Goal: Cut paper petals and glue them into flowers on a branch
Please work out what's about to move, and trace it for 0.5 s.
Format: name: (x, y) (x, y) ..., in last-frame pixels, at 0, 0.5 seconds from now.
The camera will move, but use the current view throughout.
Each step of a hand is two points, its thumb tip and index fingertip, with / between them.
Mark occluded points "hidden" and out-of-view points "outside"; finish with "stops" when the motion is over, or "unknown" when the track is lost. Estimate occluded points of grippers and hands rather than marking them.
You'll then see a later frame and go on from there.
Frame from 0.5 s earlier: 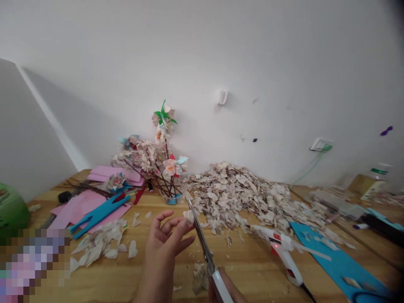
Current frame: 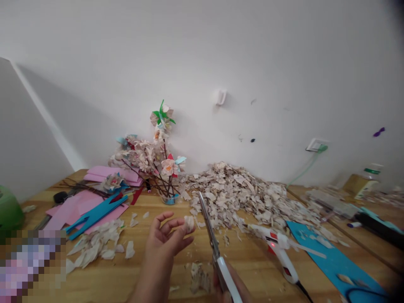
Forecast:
small beige paper petal piece: (189, 223) (211, 269)
left hand: (190, 221)/(172, 214) (212, 258)/(201, 224)

